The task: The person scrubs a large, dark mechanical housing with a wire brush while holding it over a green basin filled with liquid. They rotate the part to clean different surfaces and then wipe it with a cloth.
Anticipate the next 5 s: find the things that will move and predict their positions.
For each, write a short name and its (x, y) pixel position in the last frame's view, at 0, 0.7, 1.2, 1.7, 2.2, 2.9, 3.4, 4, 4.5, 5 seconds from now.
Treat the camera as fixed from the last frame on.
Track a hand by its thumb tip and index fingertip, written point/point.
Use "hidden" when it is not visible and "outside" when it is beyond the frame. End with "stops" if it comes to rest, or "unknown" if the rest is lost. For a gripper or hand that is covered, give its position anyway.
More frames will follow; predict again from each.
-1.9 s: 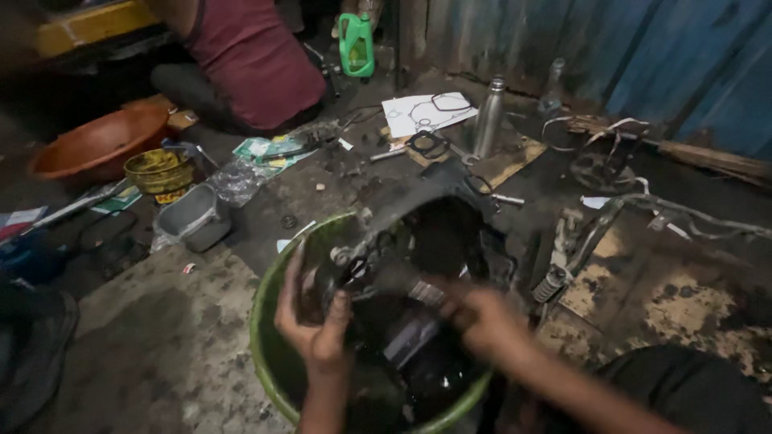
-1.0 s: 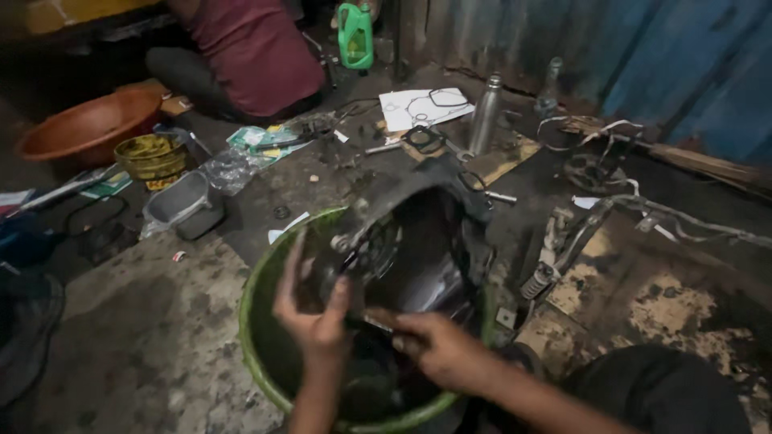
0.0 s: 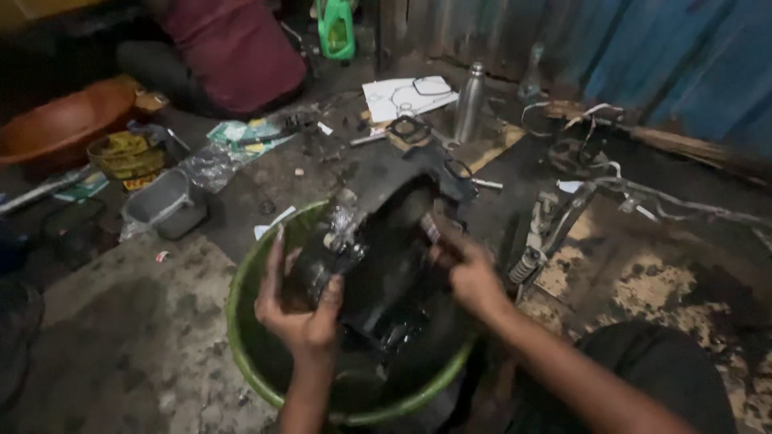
black fan housing with round grille: (380, 253) (387, 258) (390, 259) (388, 256) (384, 262) (386, 260) (391, 258) (385, 257) (363, 251) (372, 252)
long-handled cleaning brush: (432, 227) (400, 270) (397, 269) (386, 292) (420, 265) (397, 255) (375, 275) (406, 283) (374, 300) (360, 252)
left hand: (337, 276)/(283, 232) (325, 273)/(283, 229) (322, 270)/(286, 229) (326, 269)/(284, 228) (350, 275)/(300, 224) (339, 275)/(289, 228) (326, 270)/(284, 227) (326, 268)/(280, 226) (276, 262)/(247, 227) (262, 271)/(241, 230)
right hand: (429, 258)/(425, 226) (410, 300)/(393, 275) (431, 305)/(402, 269) (420, 328)/(382, 288) (453, 294)/(423, 266) (431, 300)/(384, 260) (422, 305)/(391, 271) (436, 324)/(397, 284) (411, 323)/(360, 288) (397, 290)/(369, 249)

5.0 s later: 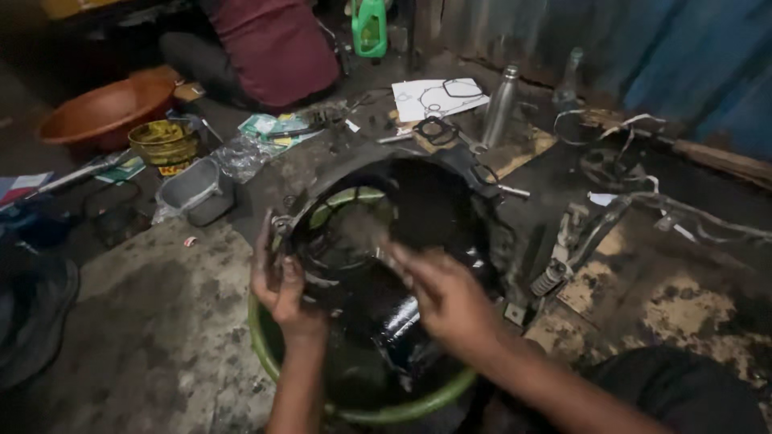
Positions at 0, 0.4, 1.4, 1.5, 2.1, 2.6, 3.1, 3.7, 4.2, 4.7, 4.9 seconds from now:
black fan housing with round grille: (398, 247) (430, 270) (277, 217) (298, 220) (355, 253) (253, 217) (246, 207) (250, 215) (257, 220) (257, 218) (266, 217)
long-handled cleaning brush: (385, 247) (393, 308) (496, 221) (469, 228) (505, 197) (445, 270) (464, 300) (427, 288) (456, 306) (463, 306) (458, 296)
left hand: (291, 259)/(272, 218) (302, 276)/(302, 237) (141, 299)/(164, 262) (167, 297)/(190, 264) (214, 305)/(230, 286) (177, 327)/(188, 316) (178, 324)/(187, 317) (179, 325)/(175, 299) (186, 319)/(183, 296) (185, 315)/(179, 288) (205, 317)/(196, 292)
right hand: (420, 287)/(395, 244) (413, 321)/(400, 314) (509, 232)/(495, 237) (487, 241)/(469, 236) (488, 213)/(490, 201) (456, 281)/(461, 276) (415, 341)/(406, 308) (422, 297)/(422, 292) (417, 313)/(405, 284) (417, 315)/(422, 310) (409, 308)/(407, 297)

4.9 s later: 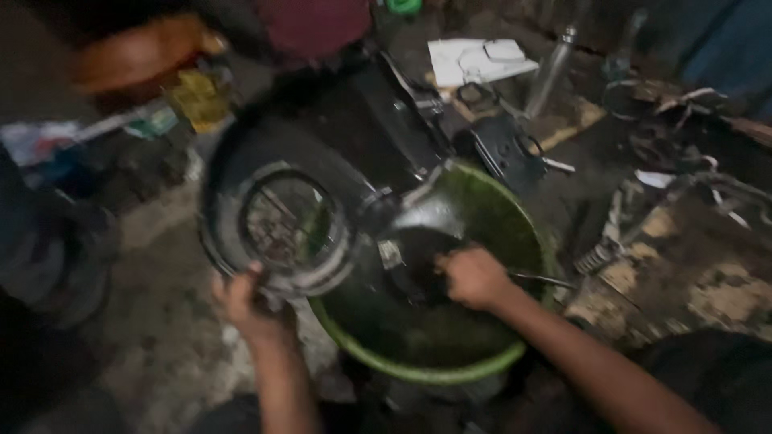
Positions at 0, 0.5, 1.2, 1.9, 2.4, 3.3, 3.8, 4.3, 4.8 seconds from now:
black fan housing with round grille: (320, 175) (340, 145) (345, 153) (342, 154) (372, 170) (410, 186) (411, 186) (405, 186) (396, 184)
long-handled cleaning brush: (507, 274) (514, 256) (507, 202) (472, 293) (540, 228) (549, 234) (562, 236) (545, 240) (530, 246)
left hand: (257, 273)/(246, 247) (273, 259)/(267, 250) (273, 272)/(248, 220) (273, 264)/(251, 215) (287, 274)/(240, 198) (317, 279)/(284, 204) (311, 280)/(277, 208) (302, 278)/(274, 210) (302, 275)/(267, 204)
right hand: (450, 281)/(448, 270) (458, 274)/(436, 249) (501, 198)/(485, 191) (465, 294)/(457, 289) (508, 249)/(492, 205) (502, 263)/(492, 229) (512, 261)/(503, 219) (507, 274)/(492, 230) (510, 274)/(497, 229)

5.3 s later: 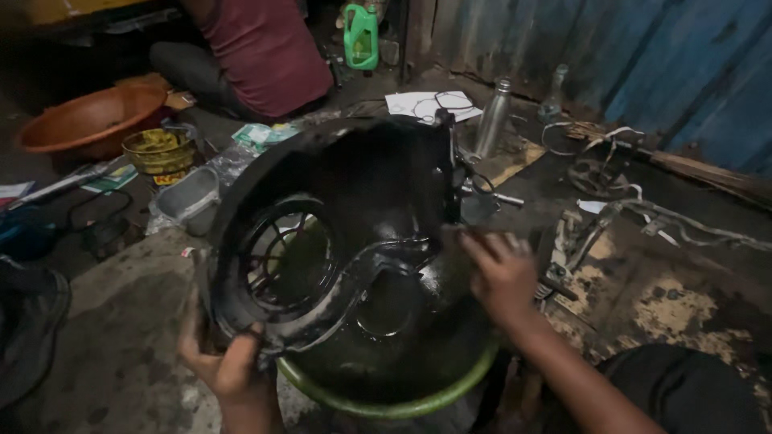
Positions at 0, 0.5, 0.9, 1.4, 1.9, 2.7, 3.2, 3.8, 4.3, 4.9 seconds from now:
black fan housing with round grille: (335, 227) (366, 205) (400, 228) (413, 265) (427, 275) (379, 247) (388, 246) (395, 265) (374, 244) (397, 241)
long-handled cleaning brush: (501, 253) (492, 246) (512, 252) hidden hidden (433, 278) (442, 275) (437, 332) (449, 301) (414, 297)
left hand: (250, 325)/(220, 268) (299, 308)/(281, 292) (308, 316)/(287, 264) (253, 307)/(294, 280) (329, 321)/(336, 282) (344, 322)/(293, 232) (363, 317)/(323, 234) (366, 305)/(336, 232) (344, 301)/(298, 228) (377, 315)/(337, 236)
right hand: (477, 278)/(463, 239) (499, 230)/(502, 213) (509, 227)/(503, 221) (512, 224)/(492, 216) (510, 214)/(491, 216) (417, 302)/(396, 277) (422, 308)/(403, 292) (425, 381)/(394, 361) (451, 334)/(426, 311) (412, 307)/(413, 300)

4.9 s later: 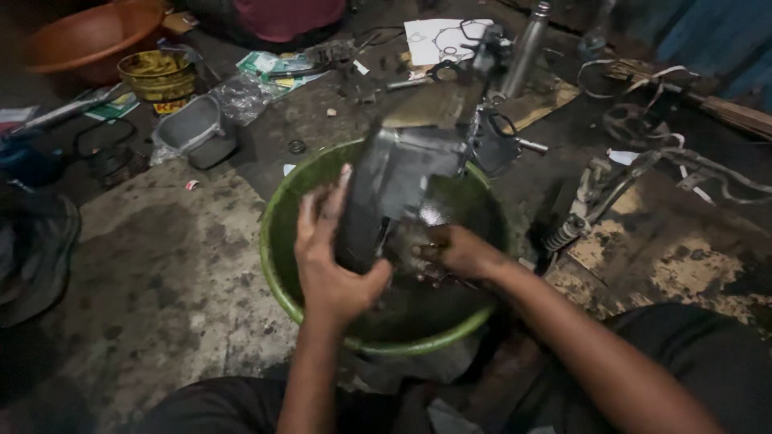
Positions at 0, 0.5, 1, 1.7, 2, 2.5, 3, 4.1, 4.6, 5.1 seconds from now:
black fan housing with round grille: (410, 181) (438, 179) (431, 175) (373, 157) (403, 145) (388, 150) (387, 135) (443, 190) (445, 206) (386, 138)
long-handled cleaning brush: (425, 245) (450, 212) (437, 227) (502, 221) (489, 213) (506, 207) (490, 193) (451, 260) (444, 274) (510, 211)
left hand: (382, 258)/(343, 170) (407, 267)/(376, 183) (390, 259)/(328, 170) (337, 255)/(272, 183) (369, 259)/(298, 184) (368, 275)/(295, 190) (351, 259)/(302, 202) (397, 273)/(358, 199) (417, 263)/(385, 193) (343, 249)/(316, 197)
right hand: (421, 255)/(423, 247) (439, 232)/(441, 221) (440, 258)/(452, 249) (501, 201)/(494, 201) (468, 220)/(481, 207) (482, 208)/(484, 195) (480, 201)/(494, 169) (436, 274)/(418, 285) (429, 280)/(420, 292) (501, 231)/(480, 194)

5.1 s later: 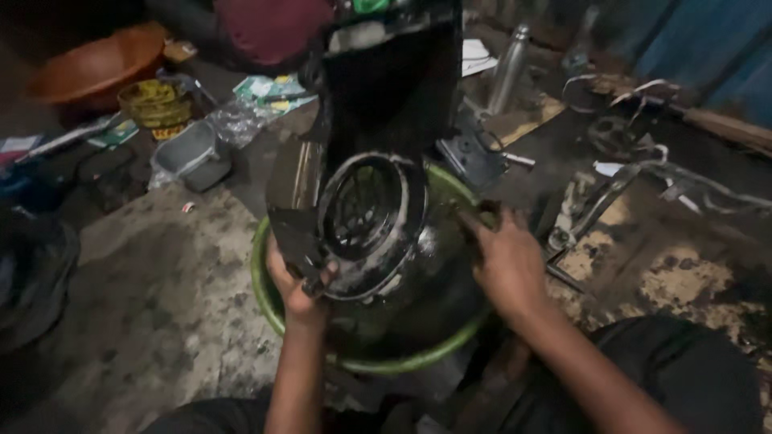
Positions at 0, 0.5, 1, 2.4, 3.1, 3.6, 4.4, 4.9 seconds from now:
black fan housing with round grille: (368, 163) (388, 187) (363, 169) (393, 182) (424, 171) (396, 178) (427, 202) (420, 218)
long-handled cleaning brush: (489, 227) (425, 266) (444, 253) (389, 293) (404, 228) (401, 289) (454, 254) (491, 214)
left hand: (329, 267)/(304, 219) (358, 284)/(333, 209) (334, 259)/(300, 210) (369, 267)/(332, 221) (391, 265)/(361, 232) (349, 266)/(322, 245) (389, 266)/(366, 228) (380, 271)/(369, 229)
right hand: (481, 245)/(459, 211) (417, 285)/(414, 265) (433, 260)/(438, 244) (400, 306)/(388, 279) (398, 249)/(394, 229) (398, 303)/(388, 282) (414, 286)/(396, 270) (439, 247)/(426, 226)

